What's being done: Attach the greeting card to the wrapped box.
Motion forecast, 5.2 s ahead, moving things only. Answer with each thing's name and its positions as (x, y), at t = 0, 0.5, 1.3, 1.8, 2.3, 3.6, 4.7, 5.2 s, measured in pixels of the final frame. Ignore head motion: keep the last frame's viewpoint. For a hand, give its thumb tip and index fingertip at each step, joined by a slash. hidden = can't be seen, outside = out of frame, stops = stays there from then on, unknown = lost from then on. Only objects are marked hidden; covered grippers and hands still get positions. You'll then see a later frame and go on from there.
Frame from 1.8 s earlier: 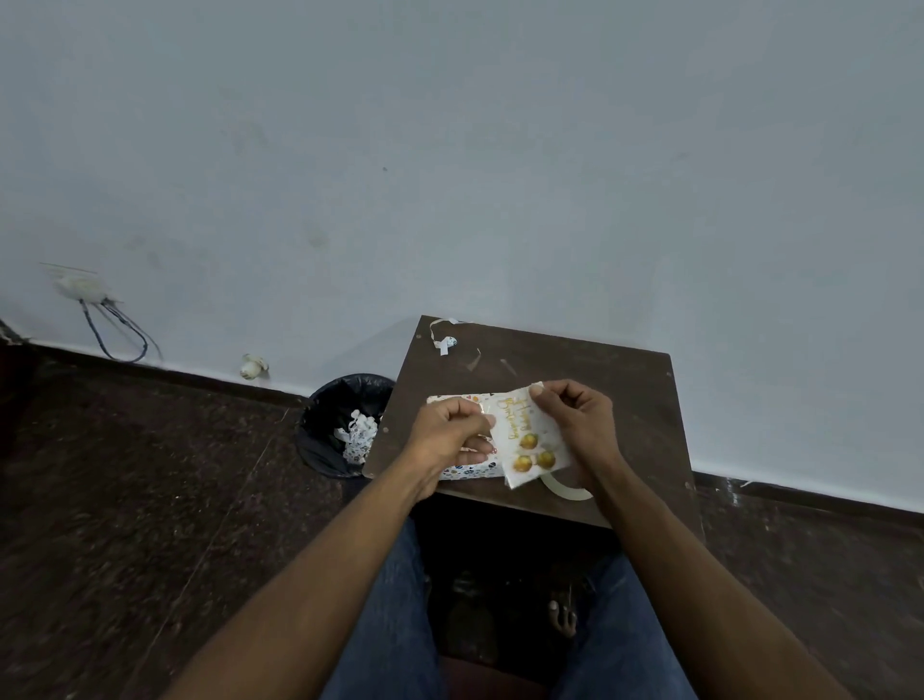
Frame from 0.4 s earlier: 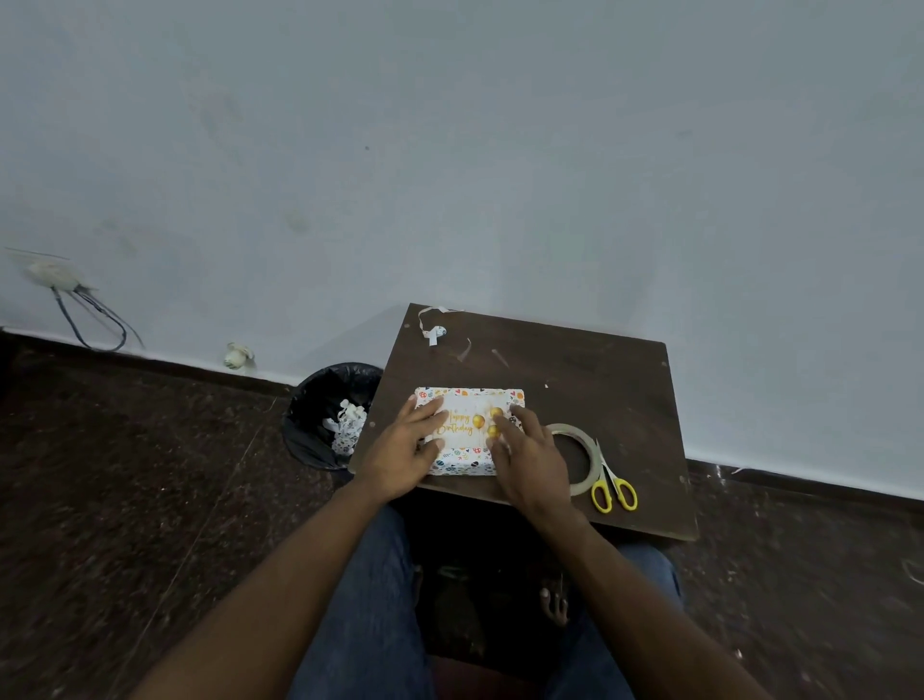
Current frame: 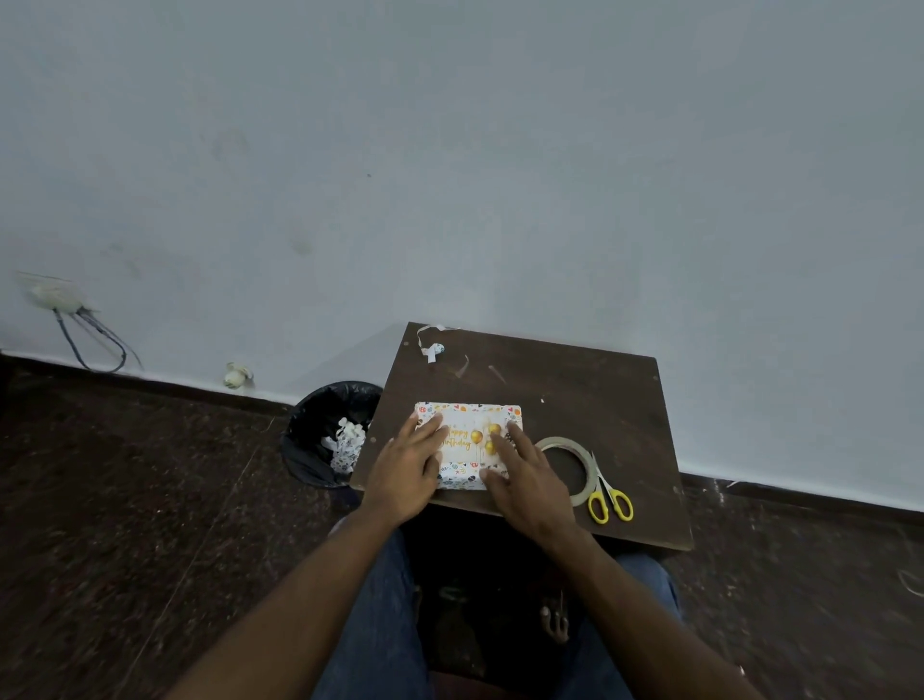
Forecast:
roll of clear tape: (566, 471) (562, 474) (549, 471) (554, 475) (546, 477) (557, 497) stops
left hand: (435, 450)/(444, 422) (427, 455)/(440, 430) (522, 456)/(525, 450) (525, 449)/(531, 458) (519, 466)/(529, 462) (514, 461)/(516, 468) (520, 466)/(524, 459) (521, 456)/(511, 456)
right hand: (484, 468)/(494, 427) (553, 515)/(562, 516) (532, 505)/(528, 491) (529, 515)/(526, 484) (527, 516)/(521, 492) (531, 523)/(531, 519) stops

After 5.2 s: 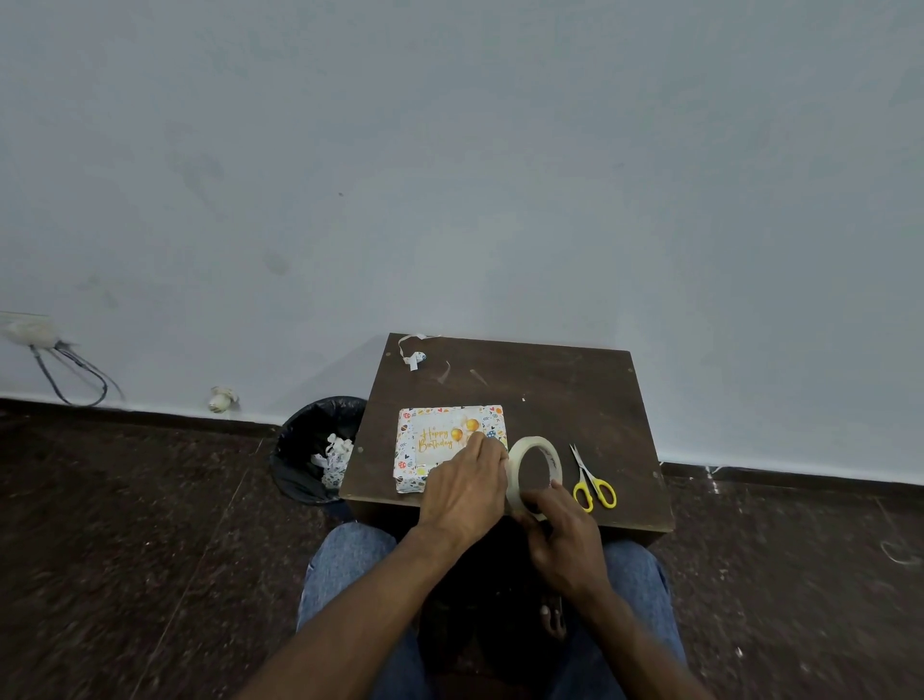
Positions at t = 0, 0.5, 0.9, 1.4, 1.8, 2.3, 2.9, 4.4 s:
roll of clear tape: (533, 475) (527, 476) (529, 479) (531, 474) (525, 473) (514, 480) (517, 487) (522, 503)
left hand: (502, 451)/(493, 453) (493, 460)/(490, 461) (500, 469)/(496, 470) (499, 466)/(489, 437) (511, 472)/(512, 456) (495, 462)/(495, 471) (507, 467)/(509, 468) (511, 475)/(513, 476)
right hand: (518, 517)/(518, 508) (514, 517)/(514, 510) (518, 514)/(517, 507) (521, 506)/(521, 502) (515, 506)/(514, 501) (510, 509)/(511, 513) (519, 506)/(521, 501) (516, 503)/(520, 453)

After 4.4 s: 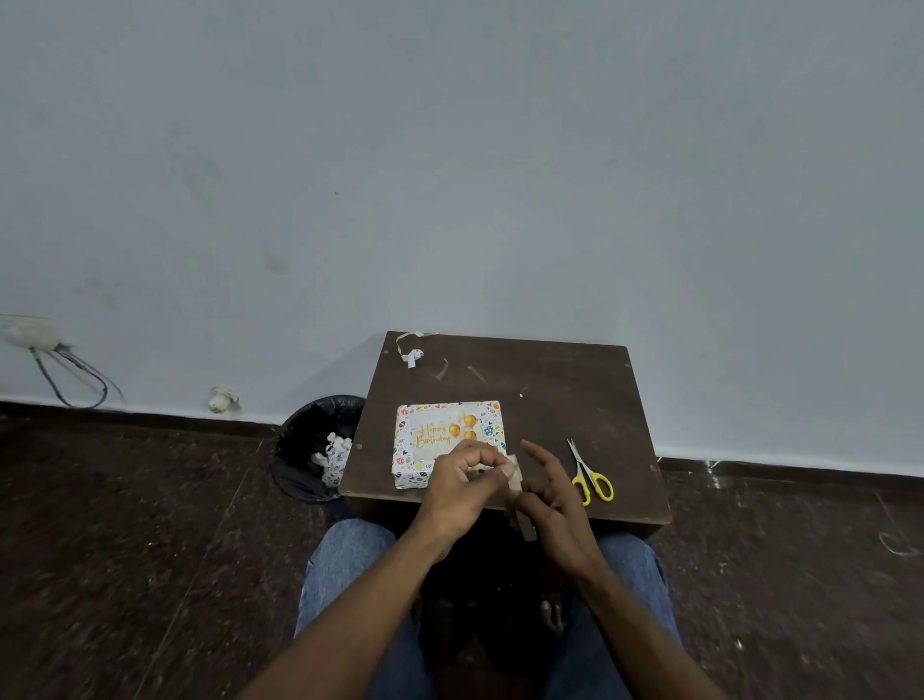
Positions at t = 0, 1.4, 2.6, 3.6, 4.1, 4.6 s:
roll of clear tape: (520, 497) (504, 507) (504, 509) (507, 505) (507, 504) (514, 484)
yellow-handled scissors: (586, 475) (584, 473) (549, 500) (563, 510) (583, 475) (591, 479)
small piece of clear tape: hidden hidden hidden (508, 452) (504, 444) (480, 414)
left hand: (508, 469)/(510, 469) (502, 480)/(508, 456) (506, 482)/(512, 458) (502, 482)/(511, 454) (510, 474)/(504, 445) (503, 476)/(489, 410)
right hand: (513, 496)/(517, 447) (576, 487)/(605, 493) (555, 520)/(571, 510) (570, 529)/(592, 527) (585, 495)/(600, 502) (506, 498)/(516, 505)

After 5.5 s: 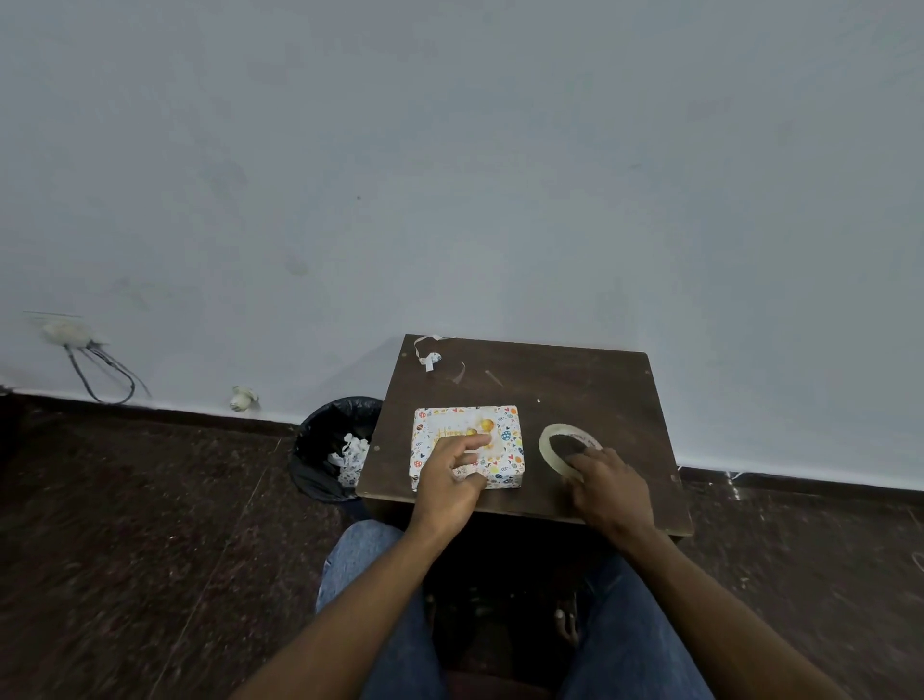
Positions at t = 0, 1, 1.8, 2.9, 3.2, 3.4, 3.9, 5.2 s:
roll of clear tape: (569, 450) (570, 455) (570, 455) (570, 455) (570, 455) (570, 455) (570, 455) (542, 443)
small piece of clear tape: (489, 439) (506, 459) (505, 455) (494, 455) (493, 458) (493, 460) hidden hidden
left hand: (479, 481)/(493, 438) (481, 480)/(505, 458) (450, 461)/(472, 443) (444, 467)/(473, 443) (444, 468)/(472, 442) (445, 469)/(473, 443) (445, 469)/(472, 444) (511, 450)/(519, 448)
right hand: (568, 473)/(564, 459) (507, 465)/(506, 471) (504, 454)/(512, 470) (491, 456)/(503, 463) (492, 457)/(512, 460) (488, 458)/(516, 467) (494, 468)/(517, 480) (540, 477)/(539, 468)

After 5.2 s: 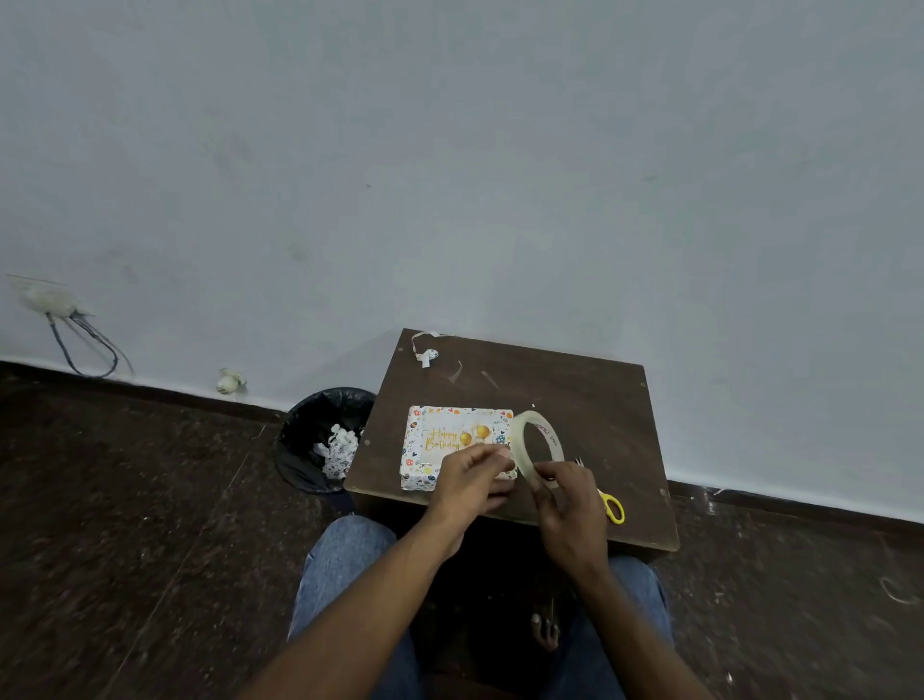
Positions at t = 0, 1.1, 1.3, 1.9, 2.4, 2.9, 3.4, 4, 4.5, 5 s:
roll of clear tape: (537, 449) (527, 480) (524, 482) (529, 495) (535, 504) (528, 499) (525, 505) (523, 506) (519, 510) (522, 524)
yellow-handled scissors: (608, 502) (608, 502) (608, 502) (608, 502) (608, 502) (608, 502) (598, 497) (584, 493) (574, 515) (567, 528)
left hand: (507, 454)/(514, 453) (518, 467)/(518, 468) (521, 469)/(513, 443) (523, 471)/(529, 474) (530, 470)/(537, 466) (526, 470)/(532, 445) (523, 478)/(532, 453) (520, 484)/(530, 456) (518, 487)/(529, 461) (523, 499)/(536, 474)
right hand: (533, 483)/(532, 474) (527, 491)/(516, 470) (522, 487)/(516, 468) (524, 490)/(544, 441) (529, 486)/(545, 450) (519, 502)/(541, 449) (593, 512)/(616, 519) (582, 509)/(586, 523) (571, 535)/(577, 542) (569, 551)/(599, 544)

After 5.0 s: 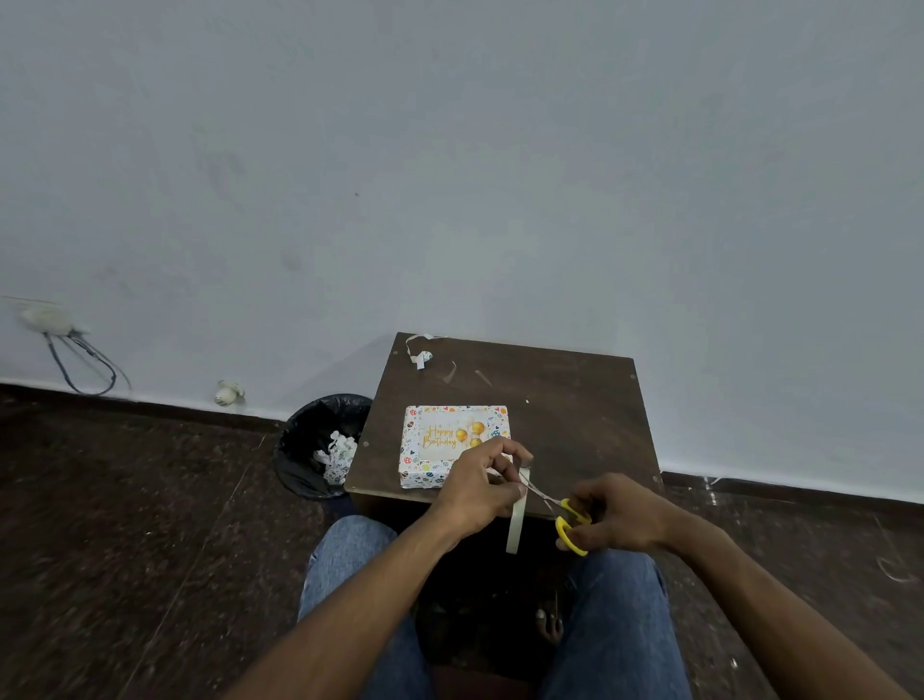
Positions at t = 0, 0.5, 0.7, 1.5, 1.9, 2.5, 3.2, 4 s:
roll of clear tape: (517, 512) (517, 513) (511, 509) (516, 505) (516, 489) (553, 462) (585, 452) (585, 452)
yellow-handled scissors: (559, 512) (559, 508) (561, 523) (575, 492) (567, 486) stops
small piece of clear tape: hidden hidden (515, 453) (515, 449) (499, 426) (495, 430) (483, 449) (465, 473)
left hand: (518, 489)/(529, 464) (518, 487)/(528, 460) (509, 484)/(517, 452) (513, 485)/(514, 445) (513, 479)/(501, 424) (494, 478)/(499, 429) (469, 484)/(484, 449) (417, 478)/(430, 442)
right hand: (564, 537)/(593, 530) (560, 528)/(588, 525) (563, 549)/(594, 533) (584, 510)/(583, 511) (520, 511)/(520, 511) (541, 492)/(562, 498) (523, 449)/(520, 453) (464, 471)/(469, 484)

